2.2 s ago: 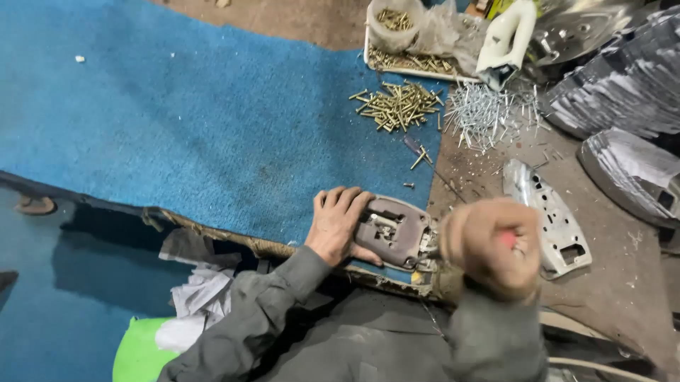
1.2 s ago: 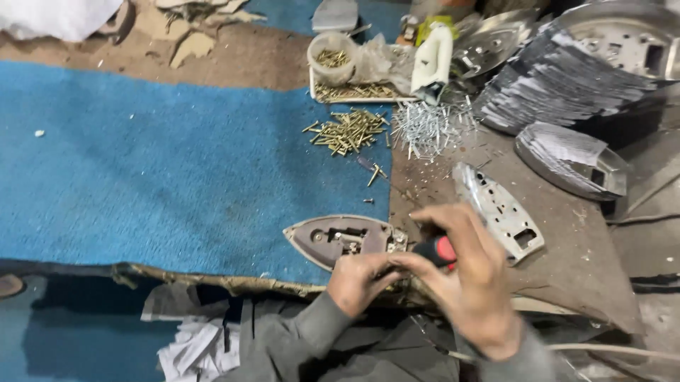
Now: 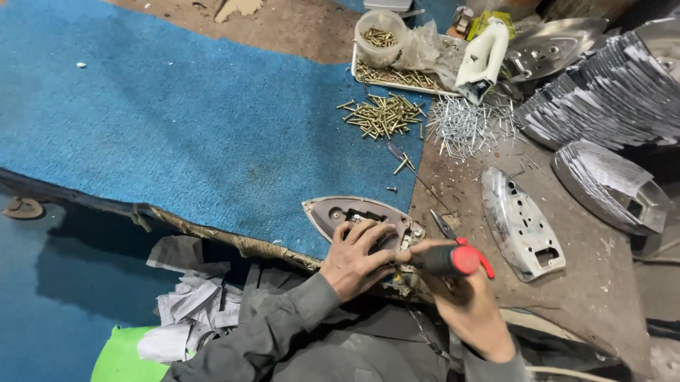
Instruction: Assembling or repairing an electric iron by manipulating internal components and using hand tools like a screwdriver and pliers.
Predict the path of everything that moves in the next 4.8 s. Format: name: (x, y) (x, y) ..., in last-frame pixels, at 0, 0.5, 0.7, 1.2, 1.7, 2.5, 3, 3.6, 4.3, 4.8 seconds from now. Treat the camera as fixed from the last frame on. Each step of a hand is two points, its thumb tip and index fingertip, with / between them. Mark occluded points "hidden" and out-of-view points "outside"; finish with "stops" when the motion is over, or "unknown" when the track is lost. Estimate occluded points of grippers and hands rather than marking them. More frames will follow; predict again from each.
cast metal iron soleplate: (363, 236) (368, 234) (373, 238) (363, 248) (355, 242) (358, 241) (366, 244) (360, 249) stops
mauve triangular cover with cutout: (358, 228) (361, 228) (370, 239) (363, 245) (354, 235) (360, 234) (367, 239) (360, 242) stops
black screwdriver with red cap: (438, 260) (592, 304) (613, 306) (595, 307) (449, 195) (377, 156) (399, 166) (401, 172) (405, 178) (493, 182)
left hand: (396, 266)/(401, 253) (407, 233)/(406, 217) (400, 231)/(406, 179) (332, 271)/(399, 249) (334, 254)/(321, 205) (352, 311)/(353, 236) (364, 215)/(363, 196) (360, 193)/(359, 179) (366, 196)/(364, 188) (370, 193)/(366, 183)
right hand: (418, 272)/(414, 251) (507, 276)/(536, 274) (531, 276)/(553, 274) (526, 281)/(544, 283) (403, 205)/(422, 187) (354, 186)/(360, 172) (370, 189)/(375, 174) (368, 197)/(371, 176) (369, 196)/(377, 183) (437, 190)/(443, 173)

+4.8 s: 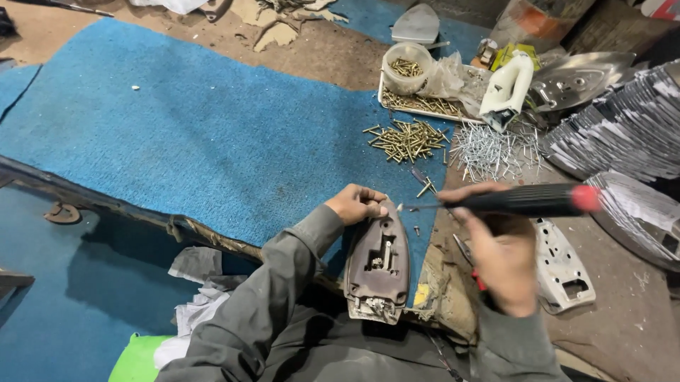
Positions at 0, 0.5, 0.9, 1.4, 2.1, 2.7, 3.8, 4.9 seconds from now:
cast metal iron soleplate: (377, 265) (379, 264) (378, 259) (378, 259) (387, 236) (385, 247) (390, 234) (387, 233)
mauve triangular cover with cutout: (377, 258) (378, 255) (382, 174) (313, 158) stops
black screwdriver with red cap: (510, 202) (533, 228) (552, 227) (557, 257) (563, 274) (468, 274) (504, 253) (504, 253)
red-handled needle-nose pliers: (476, 272) (476, 272) (476, 272) (476, 272) (476, 272) (476, 272) (410, 348) (418, 331)
left hand: (388, 211)/(385, 201) (397, 217)/(388, 203) (373, 132)/(362, 120) (300, 155)/(276, 130) (392, 300)/(390, 228) (389, 310)/(391, 247) (401, 284)/(404, 276) (407, 291)/(408, 260)
right hand: (455, 208)/(462, 192) (498, 224)/(520, 216) (511, 222)/(540, 216) (521, 246)/(545, 244) (539, 266)/(558, 253) (445, 285)/(477, 260) (407, 350)/(408, 338) (413, 332)/(412, 323)

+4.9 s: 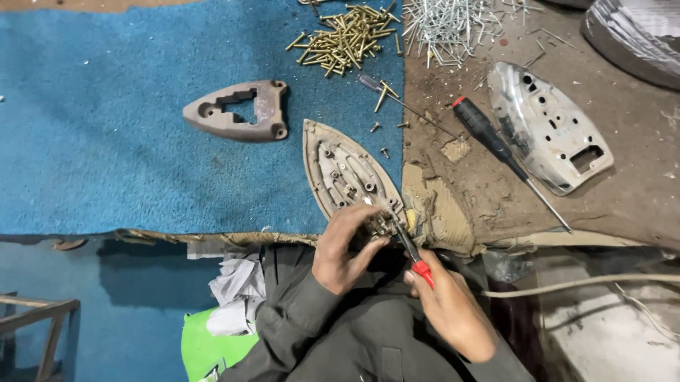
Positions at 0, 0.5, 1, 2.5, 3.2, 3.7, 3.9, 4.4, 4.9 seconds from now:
cast metal iron soleplate: (350, 178) (346, 181) (335, 181) (350, 194) (337, 194) (338, 189) (340, 191) (329, 190) (386, 224)
red-handled needle-nose pliers: (420, 265) (406, 276) (409, 276) (445, 171) stops
perforated shiny metal iron shell: (548, 127) (548, 127) (548, 127) outside (623, 158) stops
left hand: (386, 242)/(377, 209) (378, 236)/(375, 233) (392, 246)/(372, 222) (346, 212)/(344, 187) (340, 216)/(329, 177) (344, 195)/(344, 189) (347, 195)/(345, 190) (292, 243)/(291, 222) (346, 225)/(405, 192)
right hand: (410, 274)/(409, 261) (394, 279)/(398, 258) (398, 281)/(399, 263) (653, 129)/outside (460, 175)/(457, 158) (356, 189)/(346, 178) (357, 188)/(349, 178) (368, 261)/(357, 232) (422, 318)/(417, 287)

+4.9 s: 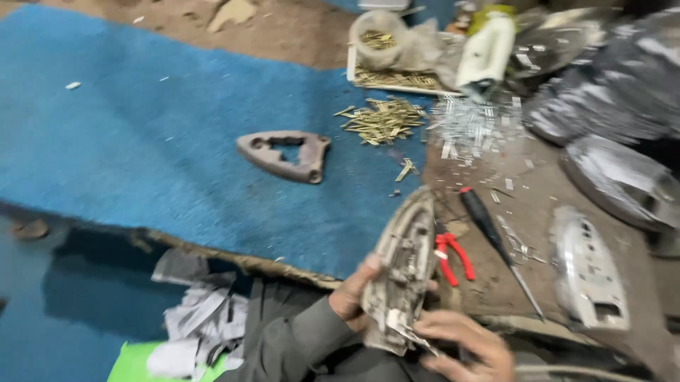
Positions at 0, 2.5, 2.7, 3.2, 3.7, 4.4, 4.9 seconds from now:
cast metal iron soleplate: (402, 271) (388, 26) outside (397, 182) (364, 237) stops
left hand: (377, 261)/(423, 247) (387, 98)/(388, 12) (361, 42)/outside (354, 133)/(388, 117) (341, 242)/(325, 206) (336, 240)/(363, 225) (347, 290)/(358, 263)
right hand: (422, 361)/(421, 332) (469, 254)/(474, 249) (472, 251)/(476, 246) (467, 209)/(473, 201) (461, 262)/(467, 253) (453, 254)/(458, 248) (472, 218)/(492, 209)

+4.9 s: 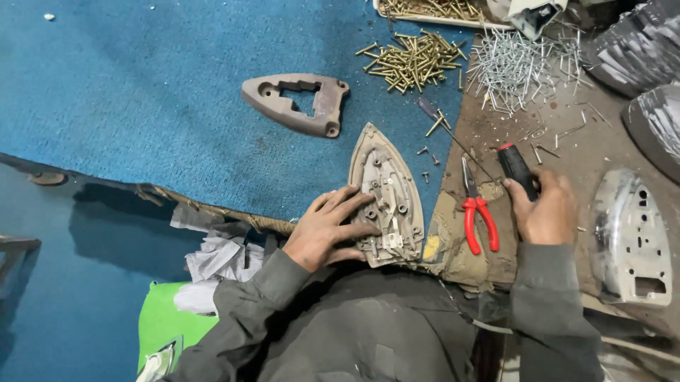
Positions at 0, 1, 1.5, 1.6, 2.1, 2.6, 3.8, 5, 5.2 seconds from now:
cast metal iron soleplate: (385, 197) (388, 198) (394, 195) (394, 195) (384, 194) (376, 202) (415, 197) (383, 200) (384, 200)
left hand: (368, 257)/(380, 229) (414, 265)/(397, 224) (393, 249)/(399, 191) (394, 243)/(399, 190) (386, 218)/(389, 191) (362, 271)/(379, 202) (431, 245)/(414, 196) (364, 266)/(385, 228) (367, 262)/(386, 228)
right hand: (510, 181)/(534, 171) (492, 188)/(508, 157) (470, 203)/(481, 182) (465, 196)/(472, 177) (391, 184)/(385, 171) (394, 196)/(391, 179) (441, 205)/(432, 199) (396, 195)/(397, 195) (397, 192)/(401, 197)

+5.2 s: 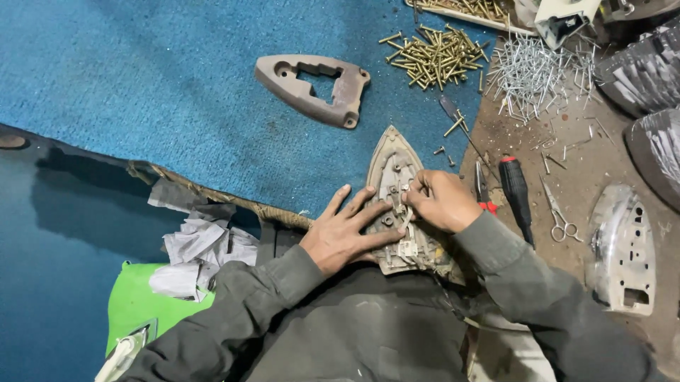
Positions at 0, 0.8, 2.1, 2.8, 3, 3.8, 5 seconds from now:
cast metal iron soleplate: (402, 202) (410, 213) (452, 210) (406, 222) (408, 222) (414, 225) (414, 225)
mauve triangular cover with cutout: (316, 88) (316, 88) (316, 88) (316, 88) (316, 88) (316, 88) (411, 202)
left hand: (379, 263)/(404, 231) (400, 271)/(414, 203) (441, 221)/(437, 181) (385, 264)/(413, 207) (387, 263)/(413, 206) (384, 216)/(382, 145) (411, 253)/(412, 152)
right hand: (412, 194)/(415, 199) (447, 272)/(451, 222) (518, 236)/(525, 201) (484, 243)/(478, 225) (475, 245)/(472, 228) (437, 162)/(433, 145) (500, 238)/(508, 227)

